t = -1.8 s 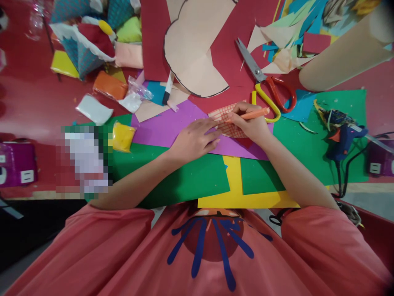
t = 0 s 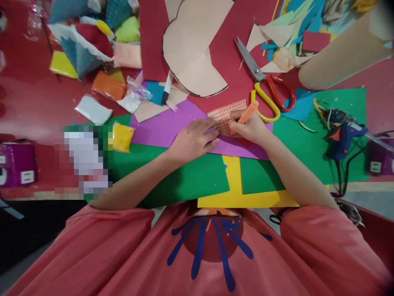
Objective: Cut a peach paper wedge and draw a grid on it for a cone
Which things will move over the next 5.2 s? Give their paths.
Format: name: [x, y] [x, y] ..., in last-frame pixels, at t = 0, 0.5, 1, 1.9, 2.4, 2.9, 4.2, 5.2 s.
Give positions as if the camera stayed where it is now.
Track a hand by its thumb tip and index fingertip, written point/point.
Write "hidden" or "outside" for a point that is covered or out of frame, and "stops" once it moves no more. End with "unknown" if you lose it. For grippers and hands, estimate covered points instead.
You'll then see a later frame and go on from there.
orange marker pen: [246, 116] [255, 112] [249, 114] [247, 115] [258, 111] [249, 114] [251, 113] [246, 115]
peach paper wedge with grid: [227, 118] [235, 129] [236, 132] [236, 133] [235, 128] [231, 125] [229, 120] [229, 119]
left hand: [218, 138]/[219, 133] [220, 145]/[225, 138] [222, 146]/[226, 139] [222, 146]/[225, 138] [220, 144]/[224, 136] [219, 141]/[222, 133] stops
right hand: [229, 124]/[241, 127] [230, 104]/[236, 117] [227, 110]/[231, 119] [227, 112]/[232, 120] [233, 109]/[238, 119] [226, 113]/[233, 121] [229, 116]/[239, 122] [226, 124]/[239, 126]

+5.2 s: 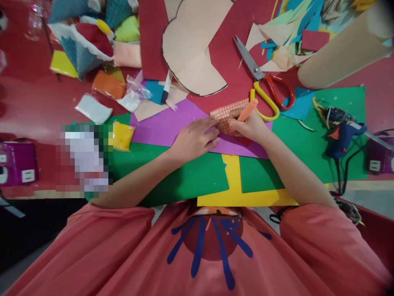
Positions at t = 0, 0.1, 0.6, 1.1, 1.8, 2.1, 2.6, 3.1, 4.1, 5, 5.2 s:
orange marker pen: [246, 113] [246, 114] [256, 107] [253, 111] [254, 109] [246, 110] [245, 111] [246, 111] [247, 113] stops
peach paper wedge with grid: [228, 118] [228, 118] [231, 120] [231, 121] [233, 126] [234, 129] [233, 129] [234, 130] [231, 127] [229, 124] [229, 124]
right hand: [226, 122]/[239, 125] [226, 122]/[239, 124] [232, 104]/[236, 117] [237, 97]/[228, 102] [231, 99]/[236, 112] [222, 106]/[228, 114] [222, 109]/[228, 116] [223, 110]/[229, 117] [226, 118]/[236, 124] stops

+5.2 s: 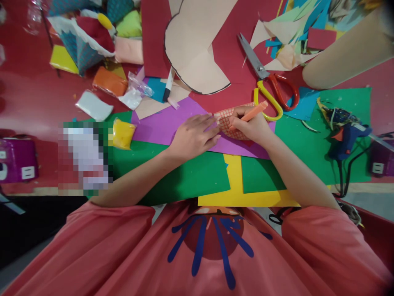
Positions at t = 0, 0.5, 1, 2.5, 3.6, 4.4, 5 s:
peach paper wedge with grid: [231, 123] [231, 123] [232, 123] [237, 134] [237, 135] [237, 134] [234, 131]
right hand: [228, 119]/[240, 125] [229, 122]/[240, 126] [231, 118]/[239, 126] [229, 108]/[236, 119] [226, 115]/[233, 122] [231, 114]/[238, 123] [228, 115]/[235, 123]

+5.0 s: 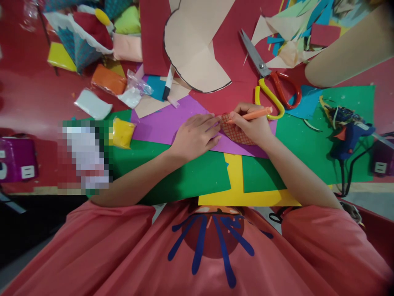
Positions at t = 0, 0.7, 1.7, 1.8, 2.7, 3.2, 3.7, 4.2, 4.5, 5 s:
orange marker pen: [252, 115] [252, 116] [262, 109] [258, 112] [248, 116] [250, 114] [249, 115] [249, 117] [250, 116] [266, 109]
left hand: [219, 135]/[220, 127] [220, 134]/[222, 125] [223, 140]/[223, 135] stops
right hand: [229, 114]/[236, 122] [229, 121]/[239, 126] [233, 105]/[240, 117] [230, 107]/[237, 118] [225, 113]/[233, 122] [227, 116]/[235, 123] [227, 120]/[236, 126] [227, 121]/[239, 126] [226, 123]/[240, 126] [241, 101]/[238, 113]

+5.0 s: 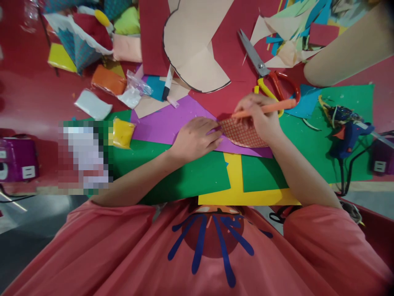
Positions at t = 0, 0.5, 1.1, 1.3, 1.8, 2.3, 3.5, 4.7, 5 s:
orange marker pen: [265, 109] [253, 118] [257, 107] [253, 105] [251, 106] [248, 108] [233, 122] [196, 75] [196, 75]
peach paper wedge with grid: [240, 132] [242, 133] [223, 120] [223, 120] [223, 121] [225, 124] [225, 124] [220, 109] [222, 98]
translucent pink marker cap: [173, 101] [173, 101] [180, 103] [182, 103] [202, 114] [214, 112] [212, 121] hidden hidden
left hand: [222, 138]/[220, 135] [221, 136]/[219, 132] [178, 105]/[185, 106] [185, 106]/[185, 105] [205, 112]/[202, 113] [221, 113]/[218, 112] [219, 124]/[219, 121] [206, 118]/[224, 113] [196, 103]/[204, 84]
right hand: [240, 101]/[237, 112] [238, 117]/[233, 110] [254, 84]/[237, 101] [244, 91]/[241, 100] [242, 86]/[242, 102] [239, 96]/[238, 106] [234, 114]/[232, 131] [240, 103]/[241, 113] [249, 99]/[243, 98]

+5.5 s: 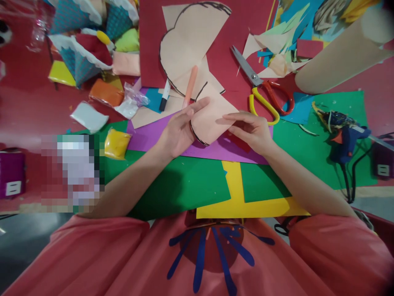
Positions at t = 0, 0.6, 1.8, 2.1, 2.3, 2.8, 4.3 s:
peach paper wedge with grid: [211, 116] [211, 122] [215, 126] [217, 131] [216, 130] [215, 130] [213, 124]
left hand: [193, 105]/[208, 103] [199, 116]/[206, 101] [215, 138]/[214, 123] [212, 127]/[206, 129] [210, 125]/[202, 126] [208, 124]/[200, 126] unknown
right hand: [227, 128]/[219, 120] [222, 137]/[216, 133] [223, 132]/[236, 130] [223, 138]/[233, 120] [224, 134]/[224, 116] [226, 126]/[229, 119] [223, 131]/[221, 121]

